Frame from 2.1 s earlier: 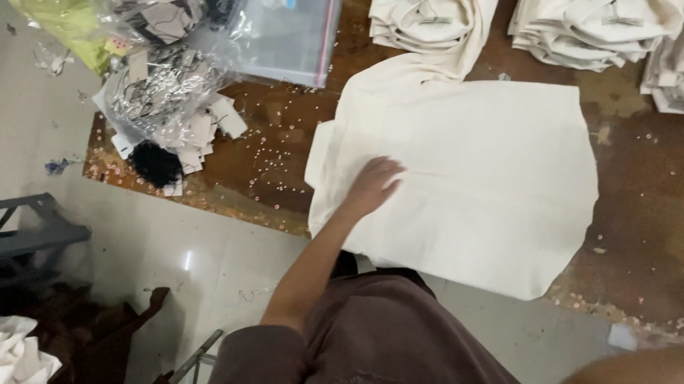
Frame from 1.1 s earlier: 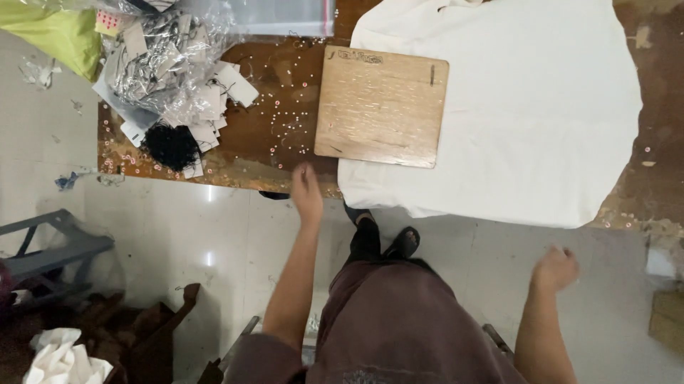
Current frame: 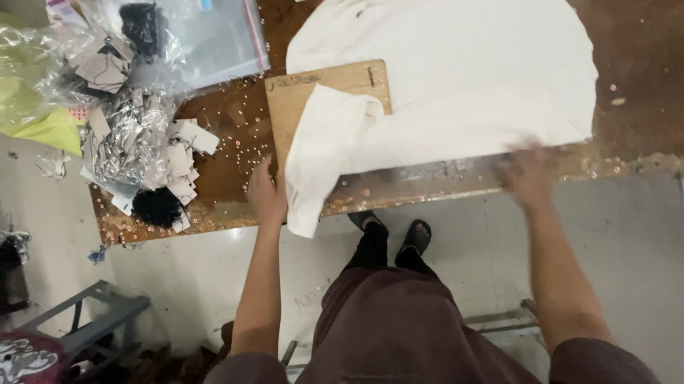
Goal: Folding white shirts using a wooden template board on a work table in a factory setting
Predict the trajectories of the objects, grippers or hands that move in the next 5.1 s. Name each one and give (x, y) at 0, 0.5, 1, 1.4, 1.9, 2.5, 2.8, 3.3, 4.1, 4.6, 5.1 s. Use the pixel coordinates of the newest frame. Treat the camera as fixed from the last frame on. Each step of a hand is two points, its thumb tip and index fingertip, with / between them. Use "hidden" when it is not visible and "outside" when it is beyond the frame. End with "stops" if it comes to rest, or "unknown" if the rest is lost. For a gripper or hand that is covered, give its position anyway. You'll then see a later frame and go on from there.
white long-sleeved shirt: (438, 91) (430, 74) (441, 55) (440, 57) (439, 93) (426, 98) (424, 101) (424, 116) (450, 89) (445, 100) (426, 109)
left hand: (279, 169)/(269, 157) (316, 183)/(315, 187) (330, 134)/(328, 123) (315, 13)/(295, 3) (318, 92)/(314, 97) (318, 111)/(317, 108) (311, 119)/(314, 118) (328, 134)/(318, 121) (439, 78)/(423, 59) (579, 131)/(575, 98) (510, 143)/(494, 146)
right hand: (510, 160)/(520, 144) (334, 231)/(328, 192) (508, 80)/(486, 65) outside (505, 95)/(508, 82) outside (393, 199)/(392, 198) (360, 80)/(367, 50) (634, 40)/(653, 22) (557, 46)/(558, 43) (553, 84)/(533, 80)

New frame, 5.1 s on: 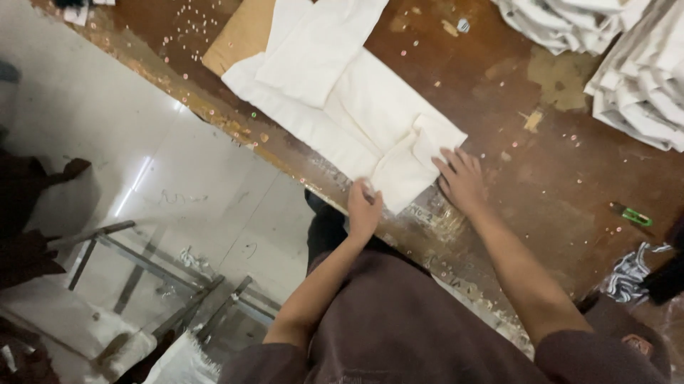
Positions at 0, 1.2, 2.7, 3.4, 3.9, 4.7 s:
white long-sleeved shirt: (347, 112) (291, 64) (316, 72) (300, 55) stops
wooden template board: (240, 37) (244, 9) (457, 128) stops
left hand: (380, 192)/(371, 186) (191, 60)/(191, 67) (255, 108)/(253, 117) outside outside outside
right hand: (442, 177)/(432, 161) outside (422, 125)/(447, 116) (189, 18)/outside (201, 29)/(211, 5) (217, 46)/(233, 20)

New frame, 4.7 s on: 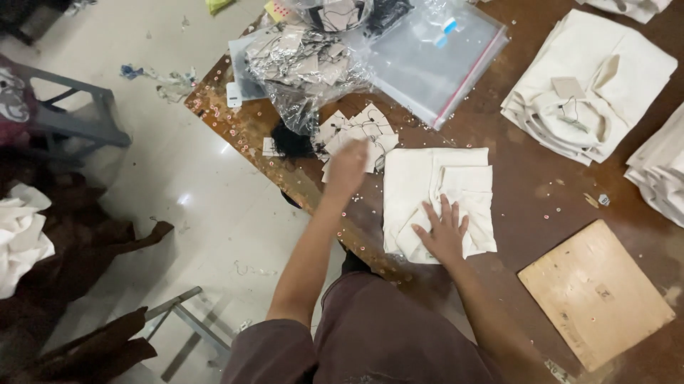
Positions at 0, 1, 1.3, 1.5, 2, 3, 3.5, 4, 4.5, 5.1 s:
white long-sleeved shirt: (438, 201) (438, 201) (428, 192) (430, 192) (422, 183) (429, 185) (430, 189) stops
hang tag with black string: hidden (462, 263) (458, 280) (456, 291) (533, 317) (470, 278) (464, 282) (458, 287) (452, 291) (457, 276)
left hand: (365, 154)/(370, 147) (478, 281)/(488, 270) (472, 313)/(468, 307) (474, 325)/(463, 324) (436, 260)/(443, 248) (449, 265)/(451, 262) (441, 243)/(444, 241) (453, 266)/(457, 248) (460, 283)/(473, 269) (460, 280)/(462, 266)
right hand: (413, 225)/(426, 202) (462, 284)/(471, 269) (465, 294)/(470, 274) (461, 298)/(454, 293) (496, 290)/(495, 284) (446, 271)/(442, 267) (460, 293)/(457, 285) (456, 293)/(457, 286) (461, 280)/(458, 276) (466, 282)/(465, 278)

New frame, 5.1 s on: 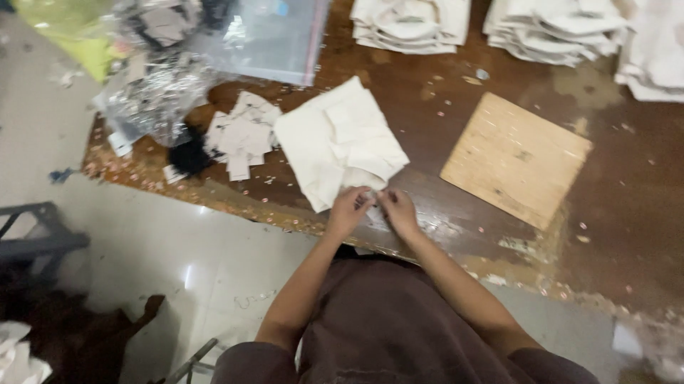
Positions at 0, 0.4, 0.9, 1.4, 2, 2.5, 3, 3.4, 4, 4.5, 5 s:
white long-sleeved shirt: (340, 142) (361, 139) (377, 154) outside outside stops
hang tag with black string: (371, 198) (380, 186) (392, 171) (392, 171) (392, 171) hidden hidden hidden hidden hidden hidden
left hand: (369, 200)/(367, 187) (361, 190)/(351, 173) (364, 152)/(344, 156) outside (400, 122)/(402, 103) (445, 269)/(463, 260) outside outside outside outside outside
right hand: (375, 199)/(378, 197) (385, 194)/(389, 185) (411, 144)/(424, 144) outside (419, 146)/(427, 129) (441, 272)/(464, 260) outside outside outside outside outside

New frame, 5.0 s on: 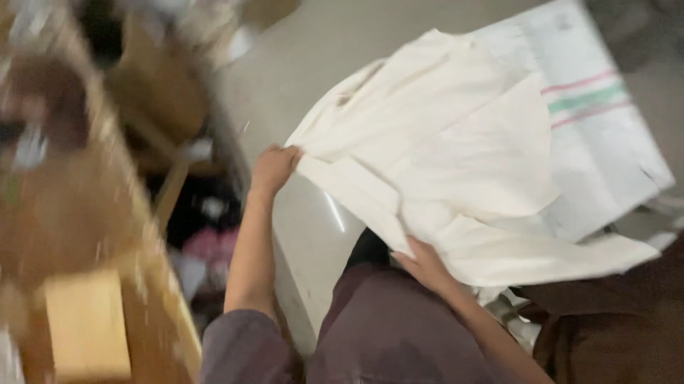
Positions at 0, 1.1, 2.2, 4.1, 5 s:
white long-sleeved shirt: (433, 155) (85, 343) (128, 331) (149, 309) (149, 309)
wooden template board: (88, 325) (88, 325) hidden (193, 381) outside
left hand: (303, 156)/(297, 161) outside outside outside outside
right hand: (400, 256)/(402, 241) outside (23, 305)/(8, 296) (147, 366)/(144, 359) (151, 355)/(146, 356)

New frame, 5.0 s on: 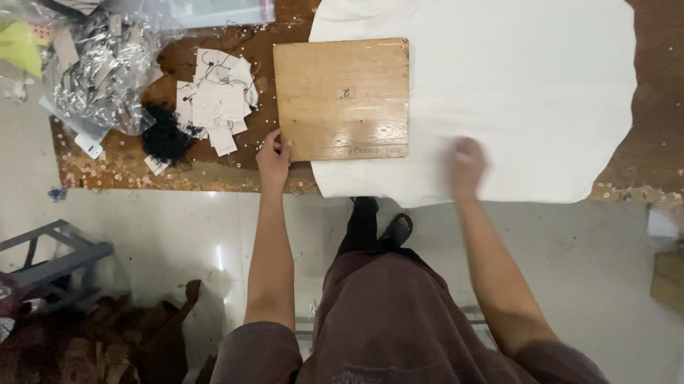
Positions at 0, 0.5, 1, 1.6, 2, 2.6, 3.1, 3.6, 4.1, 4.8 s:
white long-sleeved shirt: (476, 96) (476, 96) (476, 96) (466, 102) (471, 104) (474, 71) (476, 60) (470, 69) (464, 77) (451, 104)
left hand: (285, 142)/(278, 132) (292, 188)/(275, 180) (314, 182)/(301, 169) (344, 214)/(324, 201) (356, 212)/(350, 208) (292, 150)/(273, 136) (346, 139)/(347, 135) (341, 112)/(335, 98) outside (351, 92)/(346, 83)
right hand: (460, 153)/(463, 145) (495, 213)/(489, 212) (491, 219)/(480, 216) (515, 208)/(502, 194) (525, 205)/(537, 200) (523, 160)/(528, 148) (377, 137)/(369, 117) (575, 76)/(560, 51) outside outside

